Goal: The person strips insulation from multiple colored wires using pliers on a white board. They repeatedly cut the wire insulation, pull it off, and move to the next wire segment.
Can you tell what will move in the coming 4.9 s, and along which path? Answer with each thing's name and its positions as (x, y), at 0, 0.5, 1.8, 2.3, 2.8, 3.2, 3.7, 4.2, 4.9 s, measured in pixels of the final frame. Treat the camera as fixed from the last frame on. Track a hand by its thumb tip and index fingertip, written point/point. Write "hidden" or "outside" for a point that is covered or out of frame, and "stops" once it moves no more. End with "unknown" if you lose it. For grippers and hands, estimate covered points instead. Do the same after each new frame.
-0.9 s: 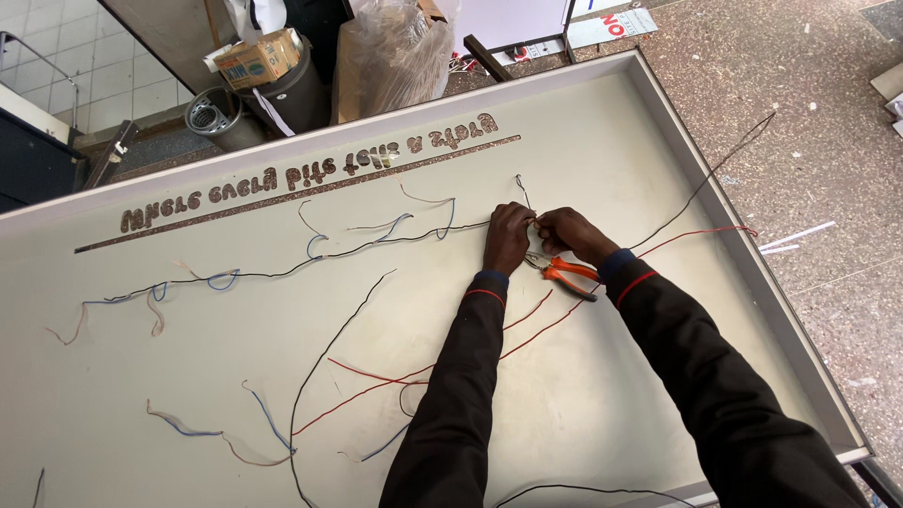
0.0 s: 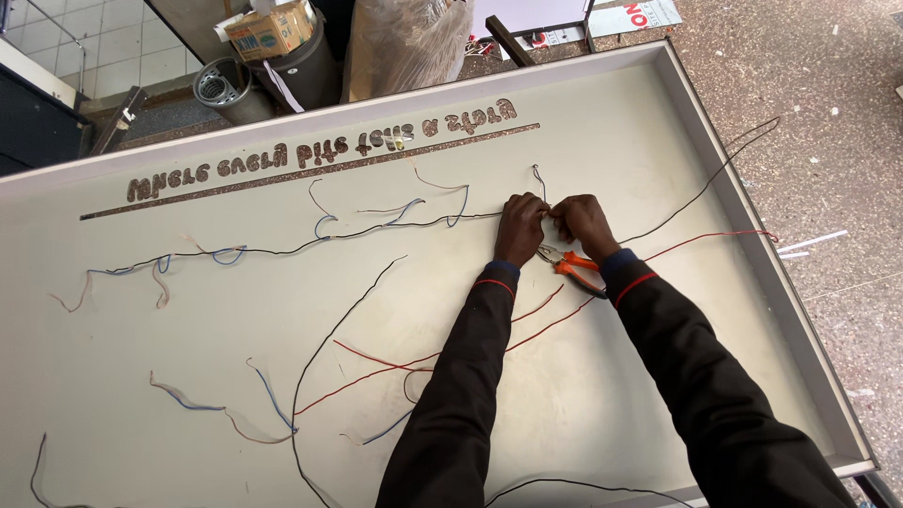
left hand: (545, 211)/(546, 213) (546, 211)/(546, 215) (549, 213)/(548, 215) (541, 210)/(544, 211) (530, 216)/(546, 207) (527, 223)/(549, 206) (546, 210)/(544, 209) stops
right hand: (558, 210)/(552, 220) (551, 217)/(554, 210) (554, 218)/(550, 226) (558, 212)/(557, 213) (575, 207)/(564, 207) (576, 203)/(565, 200) (568, 207)/(561, 205) (605, 193)/(600, 196) (531, 294)/(551, 249)

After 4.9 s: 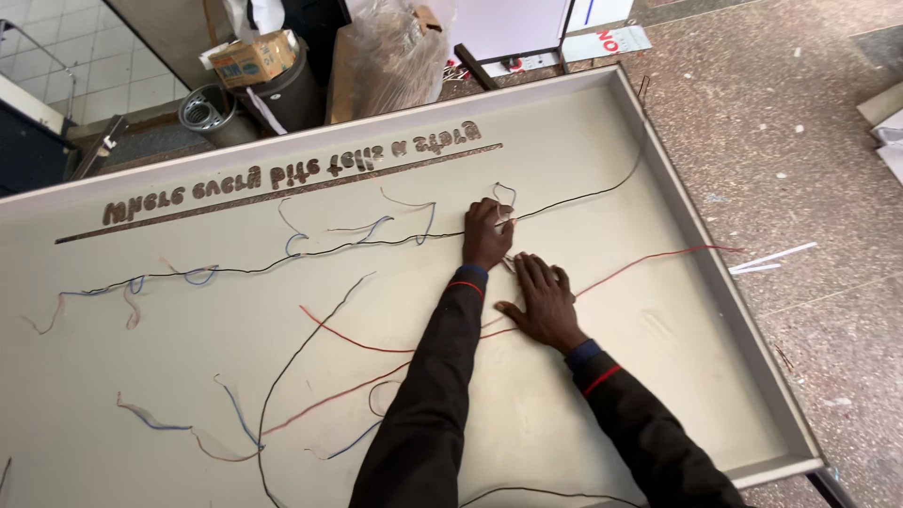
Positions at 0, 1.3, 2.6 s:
orange-handled pliers: (519, 275) (493, 342) (488, 378)
long red wire: (581, 292) (552, 327) (554, 362)
shorter red wire: (395, 370) (415, 376) (416, 366)
left hand: (513, 221)/(511, 211) (495, 307)/(493, 314) (334, 294)/(335, 280)
right hand: (496, 303)/(515, 260) (495, 347)/(491, 320) (497, 373)/(489, 357)

